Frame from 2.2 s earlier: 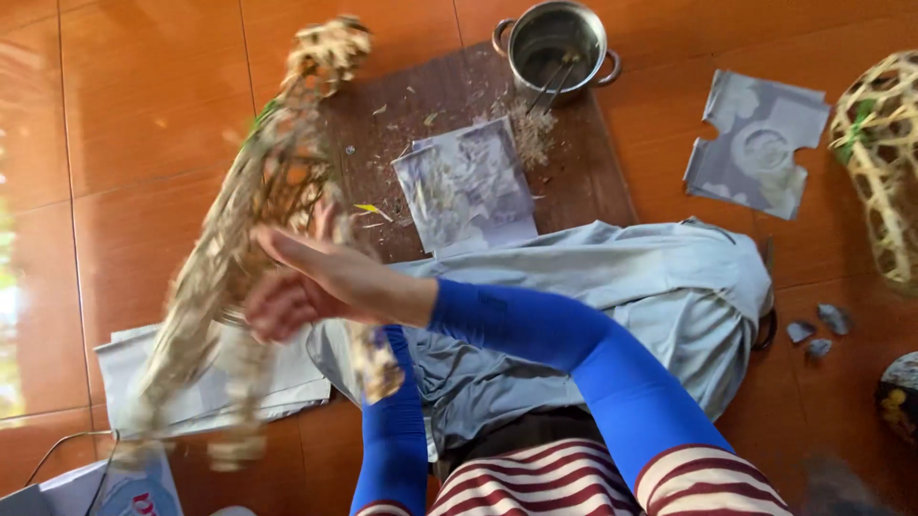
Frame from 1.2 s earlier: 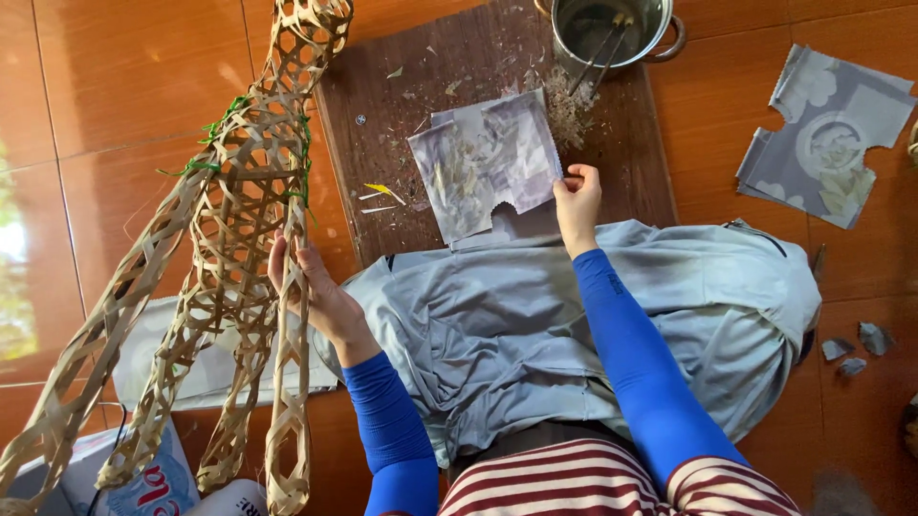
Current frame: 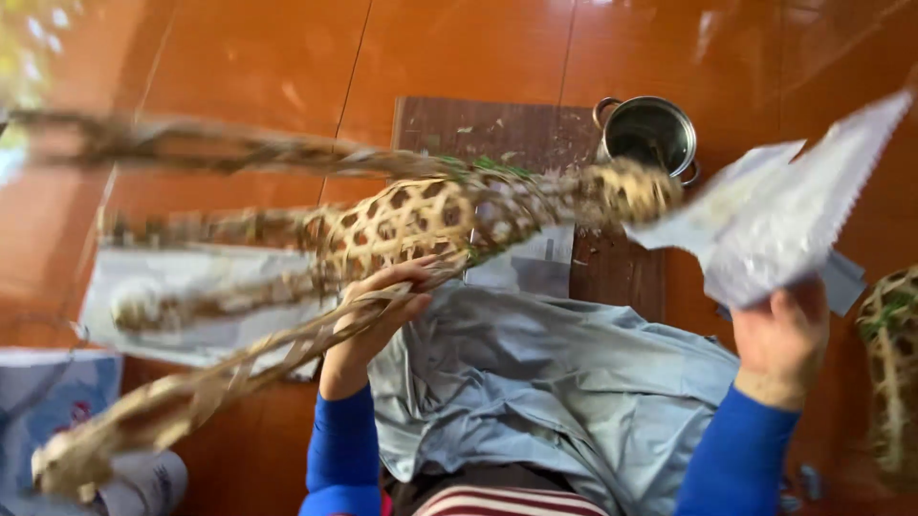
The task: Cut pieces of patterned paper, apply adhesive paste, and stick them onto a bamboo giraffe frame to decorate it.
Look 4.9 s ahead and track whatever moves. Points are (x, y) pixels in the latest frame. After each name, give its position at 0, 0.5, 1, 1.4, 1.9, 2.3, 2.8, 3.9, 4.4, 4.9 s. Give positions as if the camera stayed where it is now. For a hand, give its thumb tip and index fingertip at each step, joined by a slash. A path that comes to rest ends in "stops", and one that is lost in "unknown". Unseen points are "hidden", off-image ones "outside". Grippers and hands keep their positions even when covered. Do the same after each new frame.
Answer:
woven bamboo giraffe frame: (416, 226) (468, 256) (482, 251) (489, 254) (482, 254) (482, 252) (477, 255) (482, 255) stops
notched grey patterned paper piece: (775, 212) (600, 274) (562, 254) (560, 245) (559, 242) (557, 244) (550, 239) stops
left hand: (423, 293)/(421, 268) (504, 348)/(509, 317) (468, 225)/(466, 216) (497, 205)/(488, 198) (501, 199)/(501, 198) (504, 202)/(501, 203) (490, 201)/(494, 196) (503, 207)/(510, 198) (500, 210)/(509, 203) (497, 205)/(496, 205)
right hand: (778, 291)/(789, 241) (625, 322)/(626, 307) (589, 284)/(591, 266) (583, 273)/(587, 261) (578, 270)/(577, 260) (581, 269)/(581, 261) (579, 264)/(577, 254) (568, 258)/(566, 252) stops

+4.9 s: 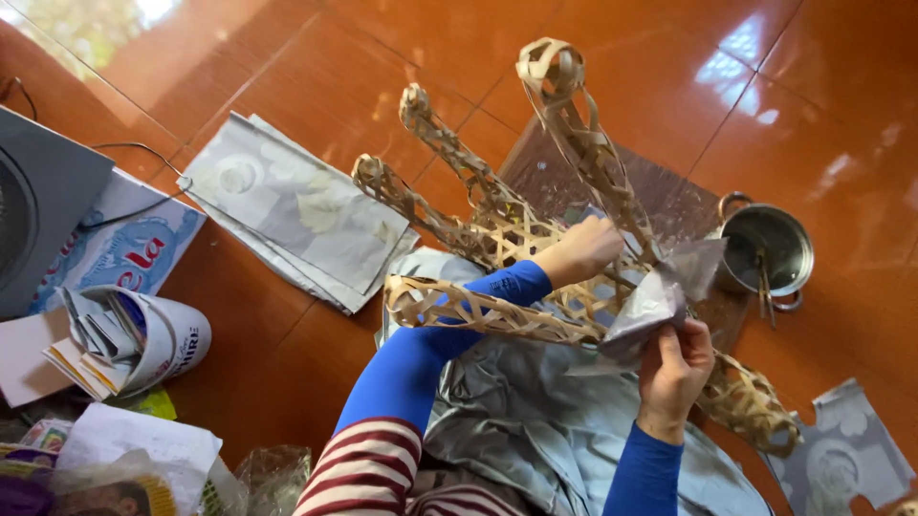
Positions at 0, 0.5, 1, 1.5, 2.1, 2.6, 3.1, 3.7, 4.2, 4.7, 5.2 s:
woven bamboo giraffe frame: (571, 290) (575, 285) (579, 284) (576, 284) (581, 285) (578, 284) (575, 282) (567, 266) (558, 270) (543, 276) (541, 282)
notched grey patterned paper piece: (656, 301) (667, 302) (671, 300) (668, 304) (668, 302) (664, 302) (672, 315) (680, 312) (652, 298) (627, 286) (615, 291)
left hand: (603, 249)/(602, 250) (602, 251)/(597, 248) (606, 250)/(601, 249) (606, 250)/(599, 248) (617, 253)/(620, 248) (618, 256)/(625, 254) (597, 283)/(601, 263) (607, 271)/(605, 256) (564, 227)/(577, 232) (572, 242)/(564, 253) (569, 259)/(572, 264)
right hand: (670, 327)/(672, 322) (684, 327)/(686, 319) (691, 324)/(692, 317) (688, 326)/(690, 320) (685, 327)/(686, 320) (679, 331)/(681, 324) (695, 343)/(701, 331) (652, 341)/(658, 332) (592, 305)/(590, 293) (588, 307)/(585, 299) (606, 320)/(592, 313)

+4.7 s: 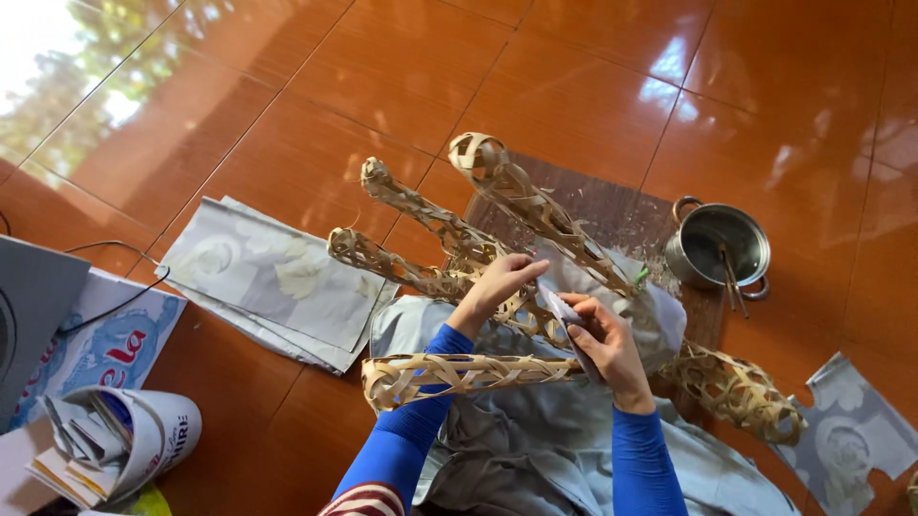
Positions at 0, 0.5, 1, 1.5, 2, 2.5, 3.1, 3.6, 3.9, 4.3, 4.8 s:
woven bamboo giraffe frame: (524, 301) (524, 307) (519, 303) (529, 307) (532, 296) (534, 290) (527, 304) (533, 301) (540, 304) stops
notched grey patterned paper piece: (602, 298) (593, 305) (593, 311) (601, 314) (603, 315) (615, 324) (602, 324) (587, 319) (578, 322) (580, 316) (588, 315)
left hand: (545, 264)/(539, 276) (546, 281)/(550, 284) (541, 277)/(543, 283) (545, 278)/(546, 283) (544, 280)/(543, 277) (536, 281)/(544, 260) (532, 276)/(538, 259) (547, 270)/(548, 272) (544, 270)/(538, 270) (520, 326)/(512, 296) (536, 347)/(520, 298)
right hand: (570, 325)/(566, 317) (587, 335)/(574, 331) (689, 350)/(687, 341) (697, 349)/(685, 359) (686, 343)/(686, 338) (708, 340)/(714, 344) (692, 331)/(702, 317) (598, 351)/(620, 303) (594, 353)/(619, 290) (593, 359)/(619, 297) (597, 361)/(628, 290)

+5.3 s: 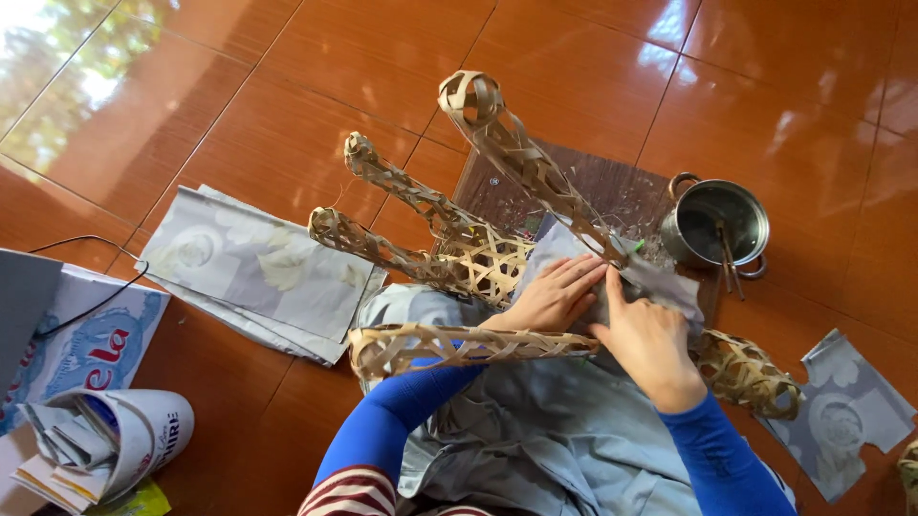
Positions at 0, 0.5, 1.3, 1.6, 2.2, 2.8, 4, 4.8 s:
woven bamboo giraffe frame: (534, 284) (535, 278) (536, 265) (550, 246) (550, 259) (541, 264) (523, 256) (532, 258)
notched grey patterned paper piece: (595, 280) (599, 277) (596, 282) (612, 256) (618, 243) (603, 247) (609, 307) (603, 292)
left hand: (593, 300)/(603, 267) (601, 286)/(612, 256) (593, 246)/(601, 253) (591, 211)/(589, 213) (583, 284)/(604, 263) (586, 302)/(588, 267) (626, 288)/(635, 269) (630, 284)/(628, 262)
right hand: (593, 333)/(615, 267) (594, 325)/(615, 267) (606, 308)/(623, 262) (644, 247)/(667, 218) (652, 225)/(688, 179) (638, 228)/(664, 185) (679, 283)/(677, 305) (635, 301)/(650, 272)

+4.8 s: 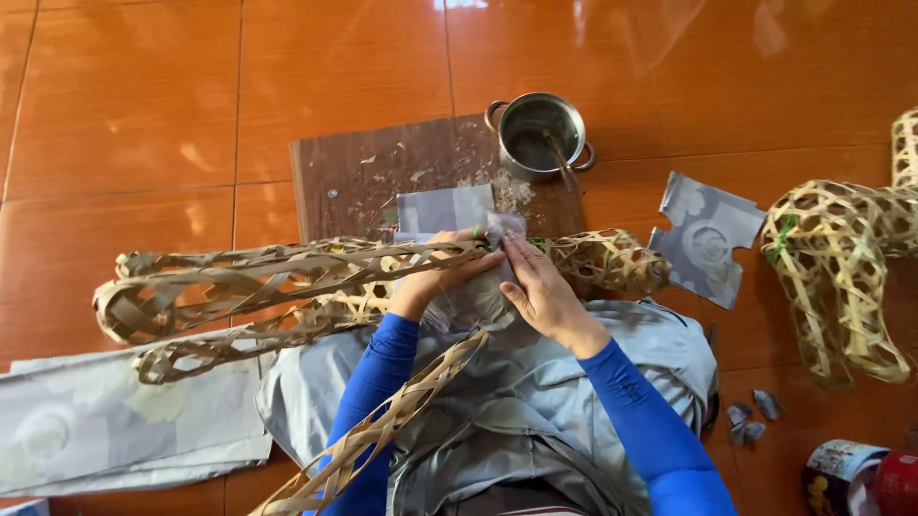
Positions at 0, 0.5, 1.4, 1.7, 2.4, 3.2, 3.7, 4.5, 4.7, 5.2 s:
woven bamboo giraffe frame: (402, 280) (399, 282) (447, 279) (462, 275) (456, 281) (414, 298) (399, 285) (233, 72) (284, 175) (315, 161)
notched grey patterned paper piece: (480, 280) (485, 296) (509, 273) (516, 270) (514, 273) (497, 294) (488, 312) (19, 132) (199, 219) (259, 172)
left hand: (501, 260)/(492, 236) (507, 268)/(516, 236) (481, 236)/(488, 216) (484, 236)/(493, 218) (485, 240)/(483, 238) (491, 259)/(494, 237) (486, 284)/(485, 262) (236, 183)/(261, 167) (200, 212)/(220, 193) (296, 251)/(307, 241)
right hand: (510, 276)/(511, 242) (529, 216)/(498, 223) (508, 317)/(513, 299) (503, 299)/(496, 303) (507, 304)/(504, 295) (589, 285)/(581, 281) (592, 303)/(591, 276) (518, 365)/(484, 299) (542, 361)/(481, 323) (460, 266)/(432, 266)

